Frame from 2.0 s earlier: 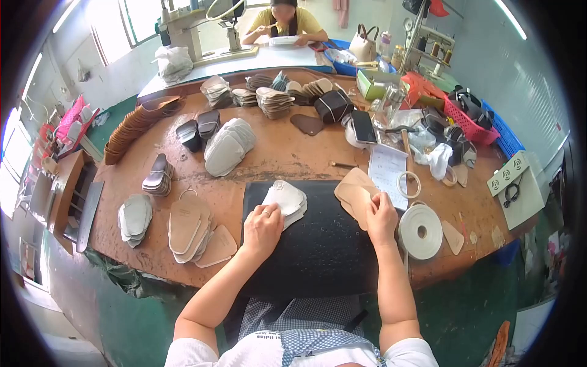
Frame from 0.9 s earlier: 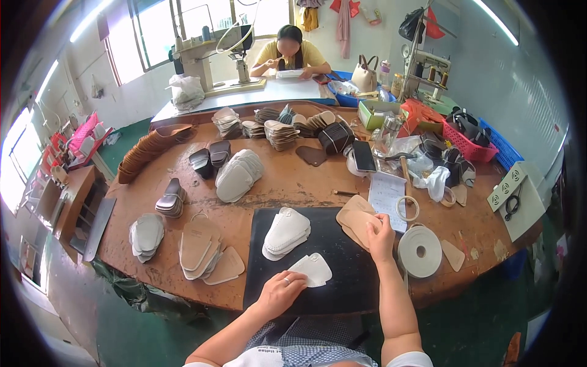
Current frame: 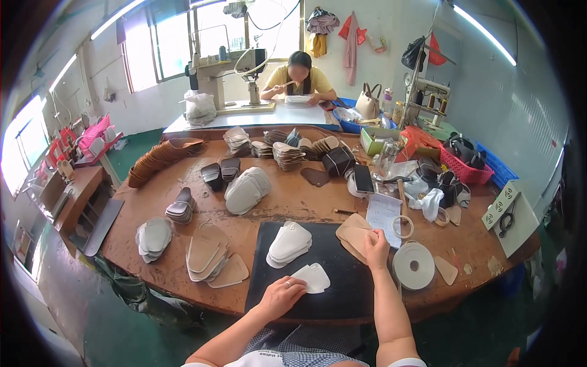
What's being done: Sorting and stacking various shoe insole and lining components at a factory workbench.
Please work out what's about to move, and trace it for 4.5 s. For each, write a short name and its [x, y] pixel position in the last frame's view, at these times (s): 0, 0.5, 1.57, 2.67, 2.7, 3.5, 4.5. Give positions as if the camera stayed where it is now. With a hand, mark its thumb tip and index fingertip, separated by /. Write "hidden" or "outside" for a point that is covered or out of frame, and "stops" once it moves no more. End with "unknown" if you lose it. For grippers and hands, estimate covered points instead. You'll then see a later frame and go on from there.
tan lining piece: [356, 235] [356, 234] [357, 237] [338, 259] [332, 264] [311, 294] [317, 294]
left hand: [303, 292]/[302, 289] [304, 292]/[303, 290] [304, 296]/[303, 292] [297, 313]/[304, 302] [297, 315]/[305, 302] [281, 315]/[288, 302] [323, 305]/[315, 272]
right hand: [366, 235]/[371, 232] [367, 234]/[371, 232] [366, 236]/[371, 234] [346, 252]/[349, 246] [340, 256]/[343, 249] [315, 288]/[318, 282] [324, 283]/[324, 273]

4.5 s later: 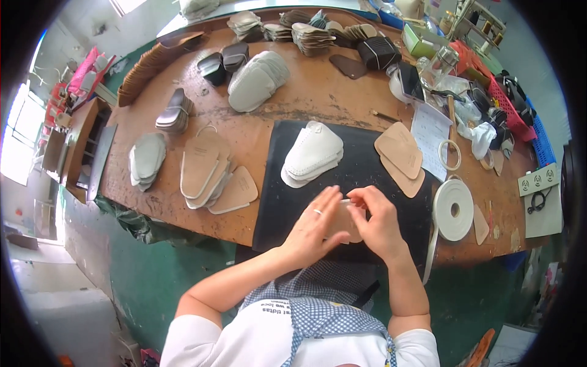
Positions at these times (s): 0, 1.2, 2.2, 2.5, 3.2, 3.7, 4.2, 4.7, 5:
white leather shoe piece: [341, 204] [313, 208] [320, 226] [317, 233] [323, 218] [321, 207] [234, 191] [208, 175] [208, 175]
tan lining piece: [341, 222] [315, 215] [324, 228] [322, 233] [324, 221] [327, 214] [237, 191] [215, 183] [215, 183]
tan lining piece: hidden hidden hidden hidden hidden hidden [352, 201] [386, 218] [442, 198]
left hand: [346, 237]/[342, 193] [312, 198]/[309, 183] [316, 207]/[316, 195] [312, 220]/[312, 206] [310, 213]/[310, 203] [305, 206]/[304, 196] [219, 185]/[212, 172] [310, 164]/[304, 156] [298, 168]/[300, 162]
right hand: [350, 208]/[353, 195] [321, 220]/[323, 206] [320, 219]/[323, 211] [314, 231]/[315, 220] [322, 225]/[316, 217] [322, 219]/[318, 210] [386, 214]/[384, 217] [392, 217]/[399, 202] [451, 200]/[456, 195]

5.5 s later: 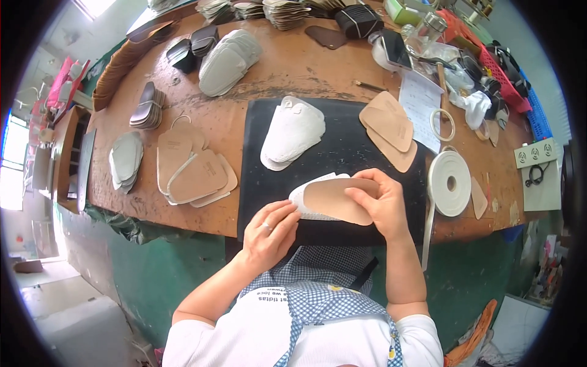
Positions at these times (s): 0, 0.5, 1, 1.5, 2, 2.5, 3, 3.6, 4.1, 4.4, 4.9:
tan lining piece: [338, 199] [322, 201] [327, 197] [287, 184] [203, 174] stops
white leather shoe piece: [307, 193] [310, 187] [318, 185] [282, 181] [194, 175] stops
white leather shoe piece: [293, 130] [293, 130] [293, 130] [293, 130] [295, 124] [292, 134] [322, 203] [307, 196] [308, 192] [310, 191] [314, 196]
tan lining piece: [387, 120] [387, 120] [387, 120] [387, 120] [385, 126] [390, 151] [389, 150] [332, 211] [321, 208] [321, 206] [324, 204]
left hand: [291, 225]/[298, 214] [289, 232]/[292, 216] [306, 217]/[307, 196] [269, 188]/[265, 168] [300, 150]/[289, 122] [290, 159]/[289, 144] [316, 233]/[324, 211] [284, 233]/[290, 222] [283, 237]/[291, 222] [282, 237]/[290, 221] [339, 245]/[336, 195]
right hand: [347, 191]/[351, 182] [328, 192]/[333, 185] [347, 183]/[352, 173] [339, 170]/[342, 152] [396, 133]/[409, 125] [392, 160]/[403, 147] [391, 158]/[389, 147] [347, 200]/[349, 193] [332, 196]/[335, 191] [338, 197]/[342, 190] [346, 194]/[354, 194]

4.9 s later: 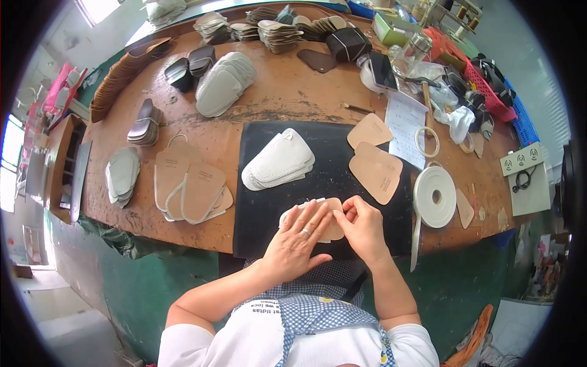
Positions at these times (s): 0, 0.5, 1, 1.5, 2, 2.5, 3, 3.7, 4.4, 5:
white leather shoe piece: [307, 213] [195, 189] stops
tan lining piece: [316, 220] [201, 190] stops
white leather shoe piece: [278, 159] [278, 159] [285, 154] [316, 207] [315, 222] [306, 225] [302, 212] [306, 219] [302, 223] [298, 224]
tan lining piece: [376, 172] [376, 172] [374, 169] [372, 177] [372, 185] [340, 212] [312, 227] [317, 223] [307, 227] [302, 226]
left hand: [331, 259]/[327, 212] [201, 187]/[192, 169] [278, 180]/[277, 166] [294, 224]/[302, 218] [299, 244]/[306, 234] [278, 251]/[284, 240] [280, 253]/[285, 240] [337, 260]/[332, 210] [309, 214]/[304, 205] [305, 211]/[306, 200]
right hand: [337, 211]/[344, 210] [375, 178]/[385, 166] [372, 182]/[386, 166] [379, 180]/[383, 179] [378, 190]/[387, 168] [350, 207]/[352, 199] [317, 219]/[318, 211] [340, 211]/[347, 201] [321, 225]/[319, 205] [320, 225]/[311, 213]

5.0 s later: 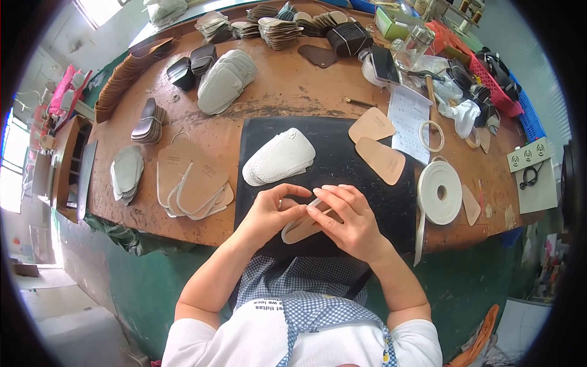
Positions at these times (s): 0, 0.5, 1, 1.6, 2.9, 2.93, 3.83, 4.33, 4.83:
white leather shoe piece: [298, 220] [247, 205] [200, 189] [200, 189] [200, 189] [200, 189] hidden hidden hidden
tan lining piece: [303, 223] [254, 207] [207, 190] [207, 190] [207, 190] [207, 190] hidden hidden hidden
tan lining piece: [312, 225] [330, 216] [369, 205] [347, 204] [323, 218] [320, 215] [208, 188] stops
white leather shoe piece: [279, 156] [279, 156] [287, 151] [309, 217] [315, 214] [314, 212] [200, 188] stops
white leather shoe piece: hidden hidden hidden [280, 159] [280, 159] [280, 159] [282, 152] [304, 215] [299, 203]
tan lining piece: [381, 160] [381, 160] [381, 160] [381, 160] [381, 160] [381, 160] [372, 174] [338, 201] [309, 215]
left hand: [306, 207]/[307, 196] [212, 168]/[199, 146] [285, 175]/[285, 165] [295, 242]/[299, 233] [326, 244]/[323, 191] [317, 235]/[316, 191] [275, 175]/[275, 170] [296, 242]/[300, 229] [279, 248]/[283, 232]
right hand: [321, 222]/[311, 209] [343, 222]/[343, 218] [387, 197]/[389, 192] [361, 195]/[364, 186] [336, 207]/[338, 197] [335, 205]/[338, 196] [385, 176]/[394, 173] [347, 198]/[353, 183] [316, 211]/[319, 198]

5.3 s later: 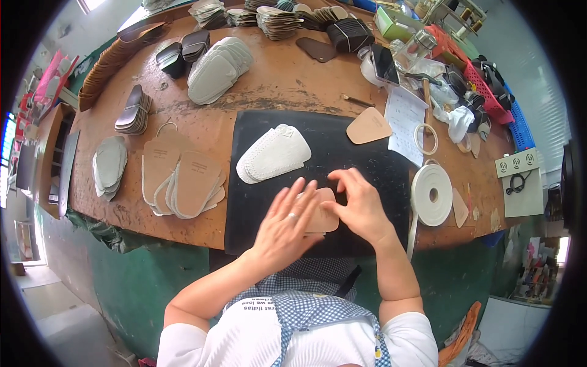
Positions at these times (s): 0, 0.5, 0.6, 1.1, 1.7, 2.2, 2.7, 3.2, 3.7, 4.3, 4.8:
white leather shoe piece: [303, 207] [298, 205] [298, 206] [297, 208] [293, 207] [240, 197] [184, 184] stops
tan lining piece: [315, 211] [305, 213] [304, 213] [301, 214] [294, 215] [243, 199] [190, 181] stops
tan lining piece: hidden hidden hidden hidden [303, 219] [354, 204] [368, 195] [316, 224] [315, 223] [323, 223] [305, 227]
white leather shoe piece: [273, 153] [273, 153] [273, 153] [273, 153] [273, 153] [273, 153] [295, 167] [302, 211] [305, 211] [317, 216] [299, 223]
left hand: [312, 240]/[314, 202] [294, 219]/[284, 191] [295, 216]/[285, 192] [295, 203]/[303, 192] [289, 202]/[300, 195] [201, 171]/[186, 148] [285, 196]/[288, 187] [281, 252]/[286, 237] [279, 251]/[288, 237] [320, 247]/[326, 205] [302, 210]/[299, 197]
right hand: [330, 200]/[333, 179] [316, 210]/[313, 190] [309, 220]/[305, 197] [314, 221]/[307, 199] [313, 222]/[306, 214] [360, 197]/[369, 187] [378, 192]/[381, 183] [319, 220]/[321, 207] [334, 215]/[338, 201] [338, 209]/[337, 198] [316, 226]/[313, 207]

